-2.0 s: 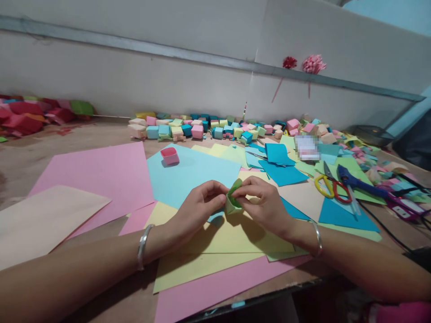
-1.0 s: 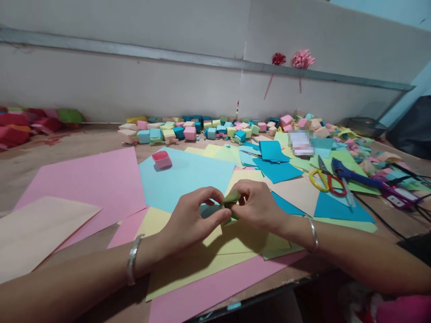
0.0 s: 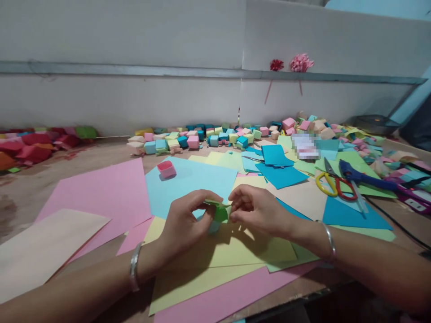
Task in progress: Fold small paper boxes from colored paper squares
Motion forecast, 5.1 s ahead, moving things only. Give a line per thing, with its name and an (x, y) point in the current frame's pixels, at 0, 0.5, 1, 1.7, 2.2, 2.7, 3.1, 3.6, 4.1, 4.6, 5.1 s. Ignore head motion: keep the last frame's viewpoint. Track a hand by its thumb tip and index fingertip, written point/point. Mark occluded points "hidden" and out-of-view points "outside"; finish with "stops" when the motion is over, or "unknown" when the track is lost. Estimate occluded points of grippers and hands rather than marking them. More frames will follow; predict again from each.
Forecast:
small green paper box: (219, 212) (217, 216) (222, 220) (227, 213) (226, 220) (229, 220) (228, 219) (225, 220) (225, 224) (225, 228) (223, 217)
left hand: (212, 208)/(222, 206) (219, 211)/(223, 216) (220, 220)/(228, 218) (219, 221)/(225, 221) (222, 219)/(224, 222) (222, 222)/(226, 225) (222, 220)/(225, 223) (212, 222)/(222, 221) (213, 223)/(220, 225) (216, 224)/(223, 228) (218, 194)/(223, 195)
right hand: (233, 219)/(231, 206) (230, 218)/(229, 218) (234, 219)/(231, 222) (239, 217)/(243, 220) (237, 218)/(237, 219) (239, 218)/(239, 220) (238, 218)/(237, 220) (240, 216)/(234, 220) (241, 219)/(233, 227) (233, 215)/(232, 220) (235, 206)/(233, 212)

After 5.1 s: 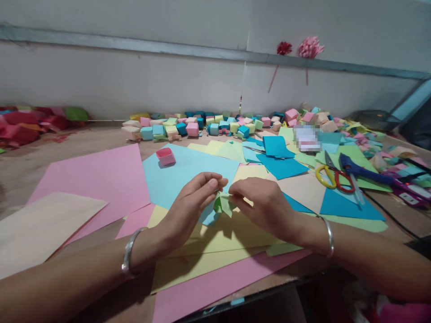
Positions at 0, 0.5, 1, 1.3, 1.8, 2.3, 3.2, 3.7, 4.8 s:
small green paper box: (224, 205) (223, 202) (225, 205) (224, 208) (224, 213) (226, 212) (223, 203) (223, 200) (225, 191)
left hand: (220, 181)/(224, 183) (233, 197)/(239, 204) (234, 227)/(238, 208) (231, 230)/(233, 217) (234, 237)/(236, 226) (244, 234)/(241, 224) (240, 220)/(238, 214) (238, 217)/(236, 210) (220, 184)/(231, 178)
right hand: (236, 194)/(234, 200) (235, 199)/(237, 206) (241, 198)/(241, 209) (236, 201)/(240, 209) (230, 210)/(233, 213) (228, 221)/(225, 202) (230, 220)/(221, 185) (230, 208)/(224, 182) (228, 204)/(232, 205)

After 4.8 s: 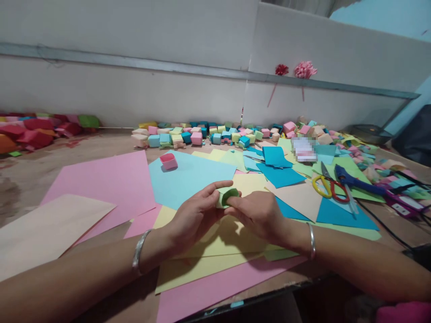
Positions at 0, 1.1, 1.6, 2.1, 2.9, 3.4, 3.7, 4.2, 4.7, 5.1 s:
small green paper box: (228, 196) (209, 180) (195, 170) stops
left hand: (224, 189)/(233, 184) (215, 190)/(208, 175) (197, 178)/(194, 171) (188, 171)/(189, 160) (176, 164)/(172, 168) (177, 167)/(176, 165) (178, 166)/(174, 166) (158, 150)/(160, 147) stops

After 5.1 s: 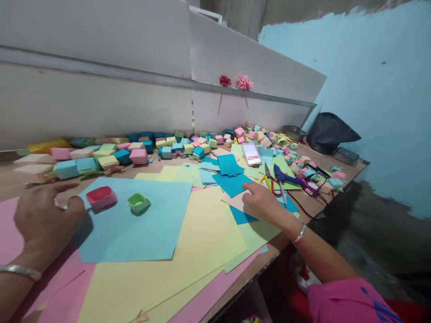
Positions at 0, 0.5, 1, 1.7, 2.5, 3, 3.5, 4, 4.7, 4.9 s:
light blue paper square: hidden hidden hidden hidden (207, 163) (207, 163) (207, 163) (207, 165) (208, 145) (206, 149)
light blue rectangular paper scrap: (207, 175) (207, 175) (207, 171) (220, 165) (161, 170) stops
pale green paper scrap: hidden hidden hidden (205, 182) (183, 172) stops
teal paper square: (232, 184) (232, 184) (232, 184) (232, 184) (232, 184) (243, 197) stops
left hand: (81, 193)/(78, 181) (76, 194)/(79, 184) (75, 197)/(81, 188) (74, 196)/(80, 187) (76, 196)/(83, 189) (77, 197)/(83, 189) (75, 196)/(81, 190) (78, 197)/(84, 190) (79, 196)/(85, 189) (71, 193)/(74, 184)
right hand: (246, 198)/(245, 202) (241, 195)/(236, 195) (217, 181)/(209, 180) (230, 151)/(234, 151) (215, 169)/(212, 165) (226, 180)/(232, 183) unknown

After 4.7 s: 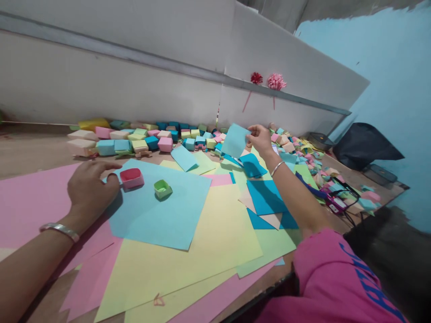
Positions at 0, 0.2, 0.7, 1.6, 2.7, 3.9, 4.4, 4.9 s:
light blue paper square: (235, 141) (234, 145) (203, 218) (187, 254) (187, 233) (194, 225) (190, 220) (192, 224)
left hand: (115, 172)/(120, 167) (110, 168)/(113, 161) (190, 192)/(186, 188) (172, 236)/(165, 239) (179, 239)/(180, 231) (187, 245)/(186, 245) (177, 232)/(183, 230) (181, 240)/(182, 242)
right hand: (247, 136)/(247, 131) (240, 141)/(243, 138) (208, 175)/(205, 170) (207, 231)/(210, 226) (215, 226)/(211, 220) (218, 229)/(220, 235) (215, 227)/(213, 228) (216, 228)/(219, 235)

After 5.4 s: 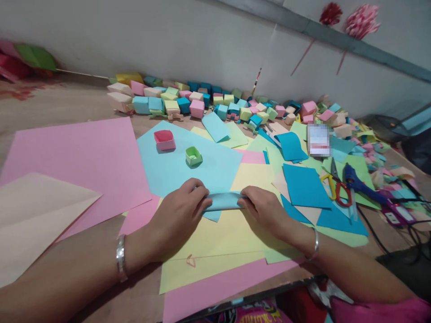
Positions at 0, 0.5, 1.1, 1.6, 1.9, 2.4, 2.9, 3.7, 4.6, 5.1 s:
left hand: (208, 200)/(206, 204) (207, 200)/(208, 199) (207, 200)/(211, 196) (207, 197)/(214, 195) (219, 217)/(215, 201) (216, 207)/(213, 213) (214, 202)/(212, 213) (215, 208)/(219, 213) (220, 242)/(215, 222) (206, 236)/(210, 228)
right hand: (242, 200)/(244, 204) (243, 200)/(239, 195) (248, 199)/(247, 206) (243, 199)/(242, 197) (246, 200)/(244, 206) (241, 204)/(240, 191) (244, 195)/(248, 205) (242, 197)/(240, 195) (241, 197)/(244, 201) (243, 198)/(245, 203)

